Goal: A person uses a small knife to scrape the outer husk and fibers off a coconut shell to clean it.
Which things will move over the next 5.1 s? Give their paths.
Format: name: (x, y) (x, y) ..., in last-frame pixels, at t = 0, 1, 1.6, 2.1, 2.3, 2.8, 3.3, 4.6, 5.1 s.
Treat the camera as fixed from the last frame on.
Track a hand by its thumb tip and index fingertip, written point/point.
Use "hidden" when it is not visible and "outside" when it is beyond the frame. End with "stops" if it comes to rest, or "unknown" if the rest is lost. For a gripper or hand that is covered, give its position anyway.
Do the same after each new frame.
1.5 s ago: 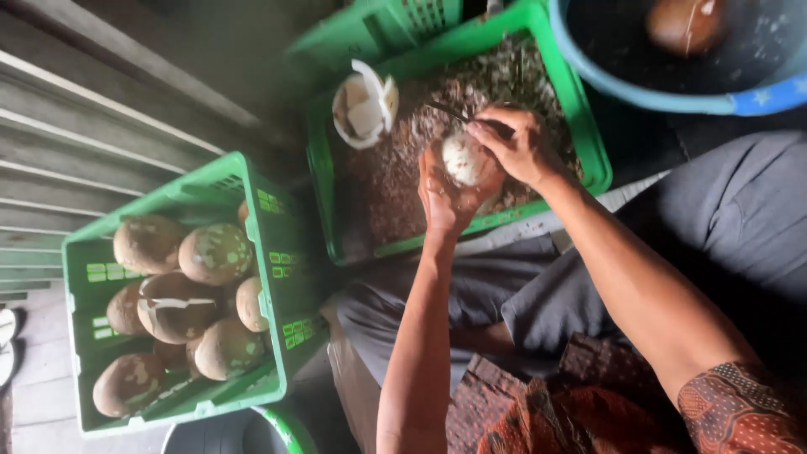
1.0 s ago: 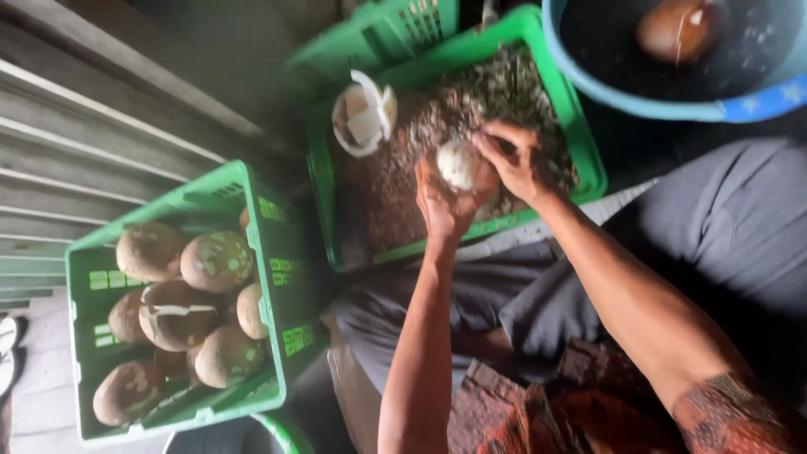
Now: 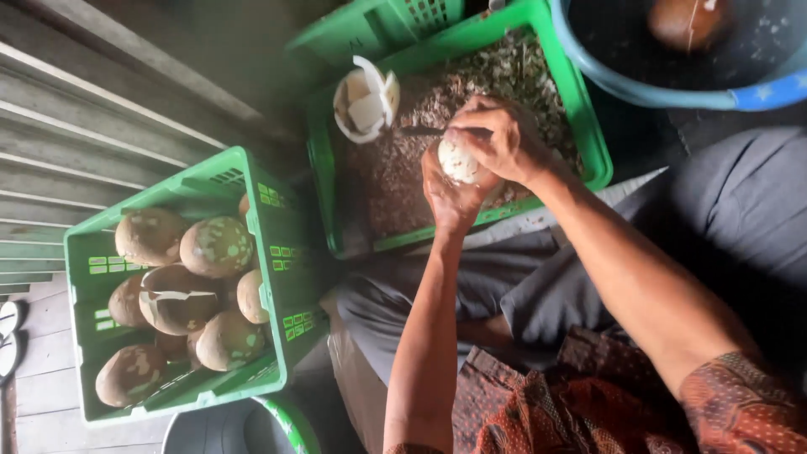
partly peeled coconut: (464, 161) (477, 165) (470, 165) (474, 160) (469, 155) (474, 168) (474, 161) (475, 167) (476, 177)
small knife: (441, 131) (493, 120) (466, 128) (488, 120) (484, 123) (490, 131) (455, 119) (488, 128) (493, 138)
left hand: (497, 180)/(445, 150) (510, 194)/(444, 120) (502, 180)/(454, 144) (501, 170)/(454, 134) (499, 176)/(451, 138) (506, 181)/(448, 144) (508, 187)/(457, 142) (507, 193)/(456, 136) (502, 193)/(448, 138)
right hand: (451, 144)/(450, 138) (493, 127)/(492, 131) (469, 145)/(466, 144) (483, 127)/(484, 122) (483, 139)/(486, 131) (485, 130)/(482, 130) (460, 135)/(460, 132) (490, 134)/(485, 126) (493, 146)/(497, 141)

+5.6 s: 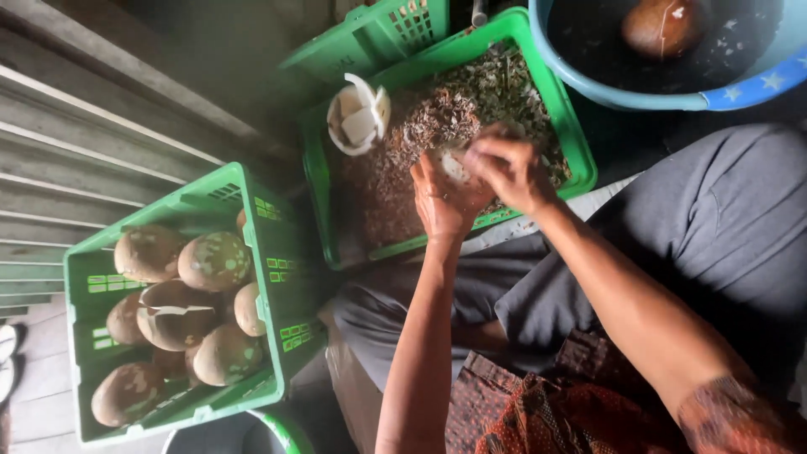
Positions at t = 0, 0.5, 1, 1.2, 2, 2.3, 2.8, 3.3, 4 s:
small knife: (464, 150) (457, 130) (495, 116) (489, 117) (456, 135) (449, 145) (484, 123) (442, 160) (444, 144)
left hand: (484, 179)/(439, 147) (482, 189)/(428, 148) (504, 193)/(429, 145) (495, 195)/(439, 140) (496, 181)/(442, 142) (499, 177)/(441, 142) (468, 196)/(439, 150) (491, 181)/(441, 147) (492, 177)/(436, 145)
right hand: (467, 151)/(466, 147) (463, 157)/(468, 145) (493, 111)/(493, 111) (491, 115)/(492, 116) (459, 141)/(457, 138) (462, 139)/(463, 141) (481, 126)/(483, 131) (461, 148)/(462, 148) (455, 145)/(455, 140)

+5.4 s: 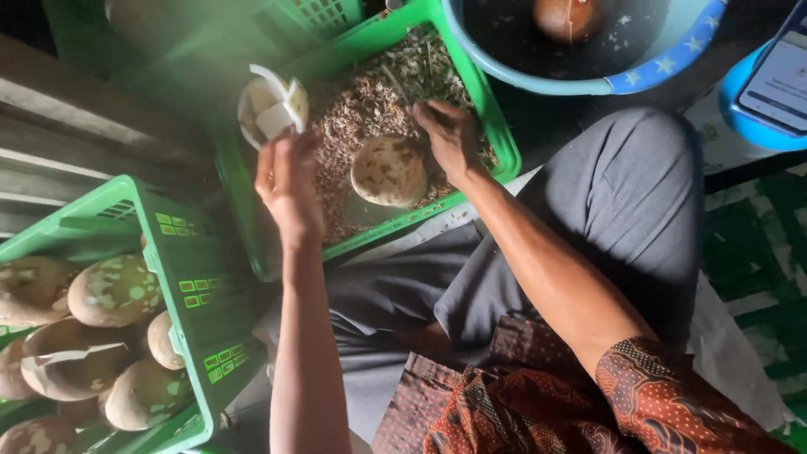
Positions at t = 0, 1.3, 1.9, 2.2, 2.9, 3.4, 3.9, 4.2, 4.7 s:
small knife: (407, 101) (360, 149) (394, 139) (382, 144) (368, 152) (417, 123) (411, 119) (371, 137) (385, 129)
left hand: (295, 164)/(298, 138) (418, 175)/(370, 144) (412, 185)/(373, 158) (412, 179)/(370, 152) (417, 185)/(369, 151) (410, 198)/(384, 152) (417, 199)/(356, 148) (409, 179)/(357, 151) (416, 193)/(367, 151)
right hand: (417, 108)/(426, 133) (370, 148)/(374, 146) (388, 145)/(393, 146) (392, 143)/(394, 142) (376, 153)/(376, 150) (423, 126)/(424, 126) (413, 131)/(412, 132) (374, 149)/(378, 145) (383, 141)/(382, 142)

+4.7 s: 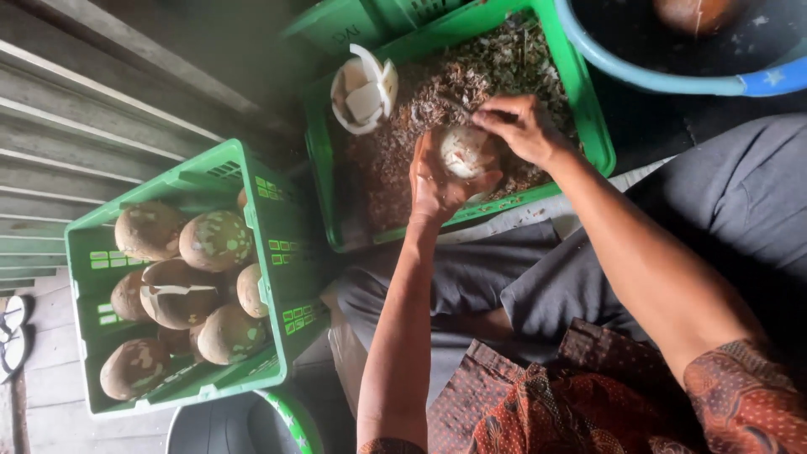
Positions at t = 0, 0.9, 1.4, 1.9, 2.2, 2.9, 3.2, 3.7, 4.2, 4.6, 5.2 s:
partly peeled coconut: (468, 155) (469, 162) (464, 155) (465, 145) (461, 164) (469, 153) (468, 154) (468, 154) (459, 163) (451, 157) (445, 161)
small knife: (472, 112) (497, 109) (441, 135) (446, 125) (433, 156) (454, 124) (461, 132) (456, 135) (504, 84) (485, 97) (483, 107)
left hand: (496, 179)/(451, 133) (482, 166)/(438, 139) (496, 172)/(448, 134) (494, 163)/(448, 131) (487, 169)/(440, 133) (510, 167)/(452, 127) (505, 162)/(455, 130) (499, 171)/(447, 128) (475, 197)/(449, 125) (484, 180)/(425, 130) (482, 171)/(423, 142)
right hand: (468, 124)/(466, 125) (498, 107)/(503, 103) (450, 139)/(453, 136) (457, 136)/(457, 132) (452, 139)/(452, 138) (465, 124)/(463, 122) (470, 130)/(471, 124) (462, 137)/(461, 130) (503, 98)/(496, 98) (490, 98)/(491, 99) (496, 116)/(482, 113)

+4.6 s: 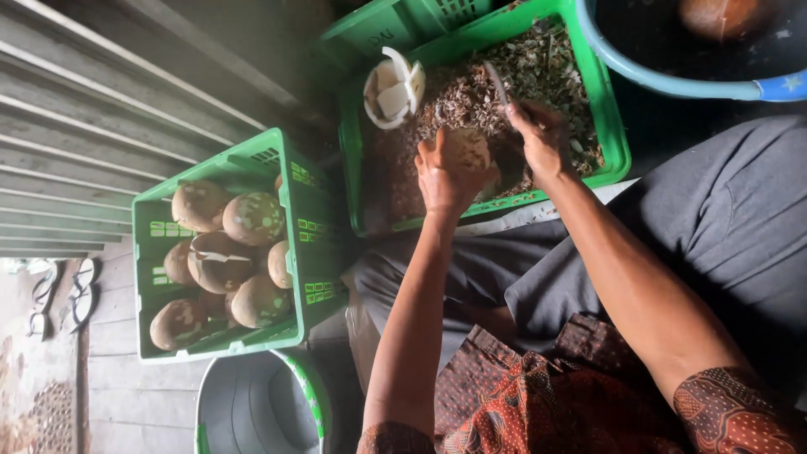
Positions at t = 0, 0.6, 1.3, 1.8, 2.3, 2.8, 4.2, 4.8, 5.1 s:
small knife: (504, 98) (497, 107) (504, 113) (441, 117) (457, 116) (455, 119) (461, 115) (449, 123) (450, 120)
right hand: (509, 100)/(511, 101) (508, 116)/(497, 113) (504, 122)/(502, 122) (448, 130)/(449, 128) (455, 135)/(463, 133) (455, 124)/(458, 125) (456, 124)/(461, 121) (450, 128)/(451, 128) (457, 129)/(459, 131)

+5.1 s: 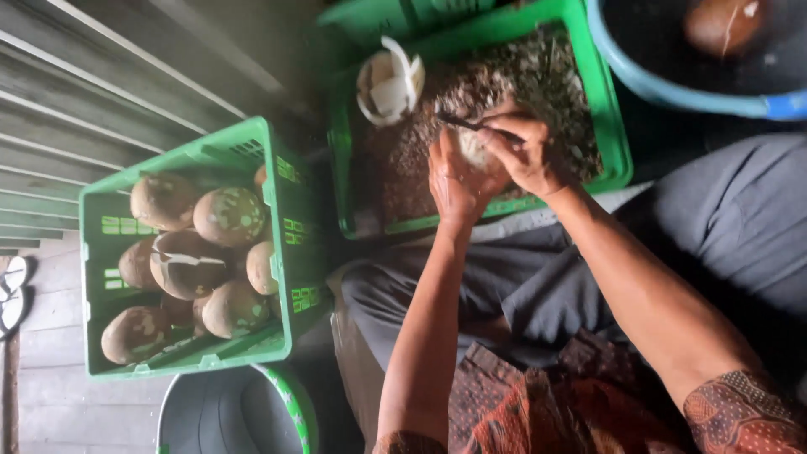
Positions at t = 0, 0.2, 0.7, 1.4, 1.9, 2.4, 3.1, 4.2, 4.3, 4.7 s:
partly peeled coconut: (477, 151) (481, 153) (480, 160) (458, 174) hidden hidden (454, 180) (461, 166) (461, 168) (455, 175)
small knife: (473, 126) (486, 117) (473, 130) hidden hidden hidden (451, 156) (496, 128) (480, 141) hidden
left hand: (502, 179)/(456, 137) (510, 181)/(454, 136) (510, 180)/(461, 138) (476, 190)/(433, 138) unknown
right hand: (480, 135)/(480, 138) (486, 125)/(483, 127) (477, 135)/(477, 131) (467, 157)/(463, 153) unknown

